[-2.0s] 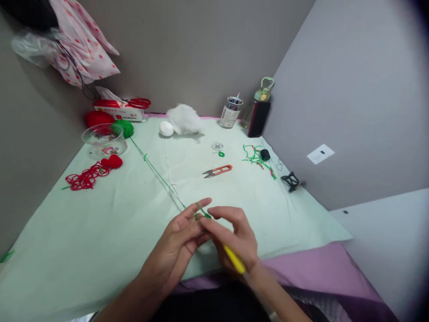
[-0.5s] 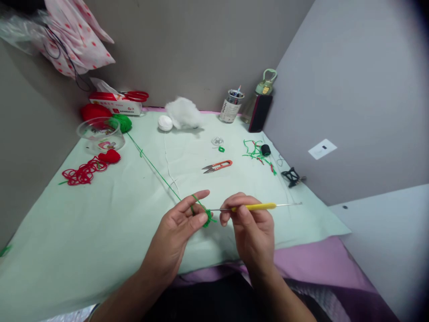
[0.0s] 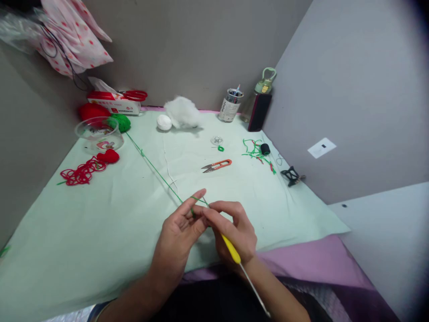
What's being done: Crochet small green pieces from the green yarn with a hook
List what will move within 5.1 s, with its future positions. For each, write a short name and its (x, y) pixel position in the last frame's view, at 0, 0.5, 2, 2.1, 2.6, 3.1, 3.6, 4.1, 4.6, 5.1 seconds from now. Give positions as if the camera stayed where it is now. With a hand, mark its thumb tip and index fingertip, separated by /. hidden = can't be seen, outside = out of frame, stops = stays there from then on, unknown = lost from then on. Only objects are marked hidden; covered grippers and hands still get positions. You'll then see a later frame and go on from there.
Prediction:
yellow-handled crochet hook: (231, 249) (233, 243) (256, 236) (241, 258) (245, 206) (252, 214) (236, 258) (244, 227) (249, 207) (250, 207)
left hand: (212, 211)/(205, 189) (214, 211)/(203, 185) (207, 210)/(201, 188) (208, 212)/(200, 186) (210, 211)/(204, 186) (205, 210)/(199, 187) (207, 210)/(209, 193) (210, 209)/(207, 191) (203, 205)/(204, 193) (207, 207)/(205, 190)
right hand: (212, 219)/(202, 210) (211, 216)/(202, 207) (224, 224)/(210, 217) (213, 227)/(202, 219) (227, 205)/(218, 205) (230, 212)/(217, 209) (211, 226)/(202, 218) (215, 218)/(205, 210) (235, 203)/(227, 204) (232, 206)/(223, 204)

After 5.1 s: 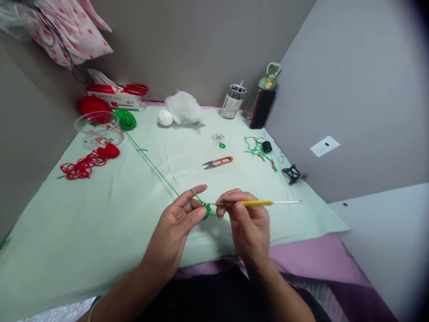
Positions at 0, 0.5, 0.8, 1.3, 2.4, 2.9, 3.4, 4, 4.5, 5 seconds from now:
yellow-handled crochet hook: (253, 203) (257, 201) (254, 206) (254, 202) (232, 237) (249, 196) (233, 255) (245, 227) (253, 210) (252, 211)
left hand: (209, 203)/(206, 186) (207, 206)/(208, 191) (211, 208)/(209, 193) (208, 204)/(203, 188) (212, 208)/(188, 176) (209, 208)/(202, 181) (210, 207)/(199, 181) (214, 209)/(208, 188) (211, 204)/(207, 187) (209, 204)/(204, 183)
right hand: (234, 202)/(226, 200) (241, 199)/(231, 201) (232, 203)/(223, 202) (238, 201)/(227, 202) (214, 215)/(204, 206) (236, 197)/(223, 201) (211, 226)/(200, 215) (217, 215)/(208, 207) (230, 206)/(223, 202) (228, 209)/(220, 206)

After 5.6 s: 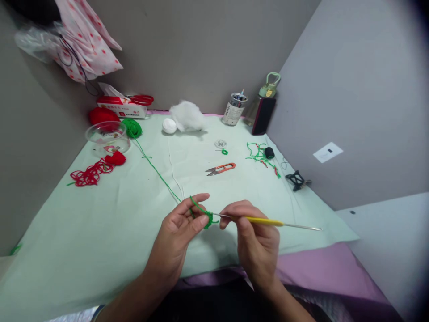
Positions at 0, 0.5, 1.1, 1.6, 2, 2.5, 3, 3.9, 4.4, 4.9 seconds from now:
yellow-handled crochet hook: (260, 221) (260, 220) (264, 217) (241, 253) (249, 229) (251, 216) (241, 249) (248, 204) (256, 209) (259, 263)
left hand: (211, 212)/(207, 195) (215, 213)/(209, 192) (213, 214)/(211, 194) (216, 216)/(208, 192) (212, 213)/(205, 191) (215, 218)/(213, 196) (219, 222)/(208, 194) (216, 219)/(214, 197) (212, 218)/(213, 200) (213, 218)/(205, 192)
right hand: (237, 216)/(228, 214) (236, 215)/(225, 215) (244, 213)/(233, 214) (217, 227)/(208, 217) (222, 218)/(213, 214) (232, 214)/(223, 213) (218, 224)/(209, 215) (239, 203)/(229, 207) (240, 209)/(227, 213) (220, 237)/(208, 230)

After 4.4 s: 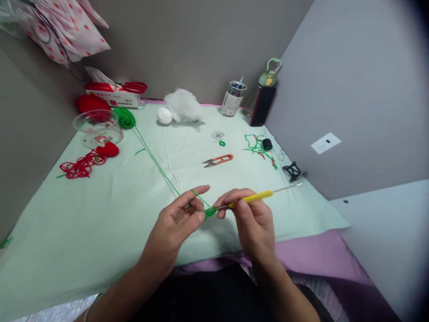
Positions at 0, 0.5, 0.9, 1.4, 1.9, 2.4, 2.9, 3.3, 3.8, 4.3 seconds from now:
yellow-handled crochet hook: (253, 198) (255, 250) (251, 211) (258, 201) (231, 247) (250, 206) (248, 211) (249, 201) (252, 193) (261, 225)
left hand: (208, 208)/(209, 190) (209, 208)/(201, 182) (208, 205)/(204, 183) (206, 205)/(205, 190) (210, 204)/(208, 186) (214, 206)/(211, 189) (210, 202)/(202, 179) (213, 204)/(209, 184) (208, 206)/(209, 189) (208, 206)/(206, 190)
right hand: (237, 198)/(223, 202) (216, 226)/(204, 219) (230, 206)/(218, 206) (241, 201)/(229, 203) (211, 220)/(202, 209) (224, 205)/(214, 202) (223, 206)/(213, 202) (228, 198)/(221, 193) (238, 194)/(227, 197) (231, 218)/(216, 213)

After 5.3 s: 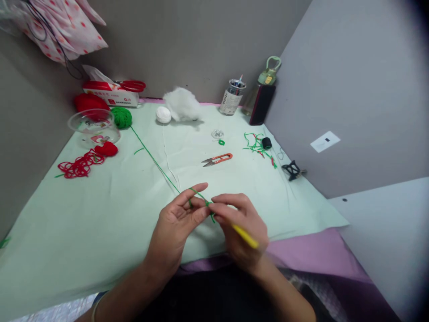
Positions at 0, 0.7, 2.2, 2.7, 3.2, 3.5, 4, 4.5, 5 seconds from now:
yellow-handled crochet hook: (245, 235) (254, 205) (258, 223) (245, 228) (255, 226) (262, 235) (246, 194) (260, 231) (252, 219)
small green crochet piece: (210, 210) (206, 207) (209, 209) (210, 211) (212, 214) (217, 218) (212, 216) (207, 212) (208, 213)
left hand: (212, 203)/(208, 185) (206, 200)/(206, 181) (209, 207)/(207, 190) (212, 208)/(193, 172) (212, 211)/(187, 172) (218, 215)/(200, 182) (212, 210)/(202, 180) (204, 207)/(191, 178) (208, 209)/(203, 185)
right hand: (216, 217)/(207, 209) (232, 201)/(223, 200) (230, 212)/(221, 206) (217, 214)/(211, 204) (220, 213)/(208, 209) (223, 213)/(215, 207) (236, 192)/(226, 200) (225, 220)/(211, 215) (225, 212)/(214, 210)

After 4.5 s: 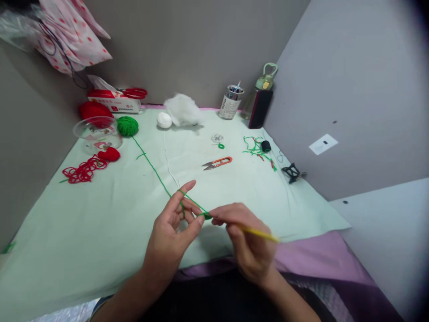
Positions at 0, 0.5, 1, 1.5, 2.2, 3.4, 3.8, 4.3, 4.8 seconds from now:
yellow-handled crochet hook: (259, 233) (251, 221) (262, 216) (227, 256) (271, 239) (258, 257) (263, 227) (230, 254) (246, 226)
small green crochet piece: (207, 216) (208, 216) (202, 214) (204, 213) (233, 228) (208, 215) (204, 213) (205, 212) (209, 217)
left hand: (205, 210)/(192, 182) (208, 212)/(204, 188) (205, 206)/(207, 193) (210, 210)/(208, 191) (232, 223)/(232, 200) (209, 212)/(202, 188) (206, 207)/(209, 192) (210, 207)/(208, 189) (210, 212)/(207, 192)
right hand: (225, 223)/(211, 218) (225, 215)/(214, 214) (234, 211)/(224, 209) (210, 228)/(200, 217) (237, 223)/(230, 215) (225, 239)/(212, 226) (232, 221)/(219, 212) (212, 227)/(204, 218) (213, 218)/(205, 210)

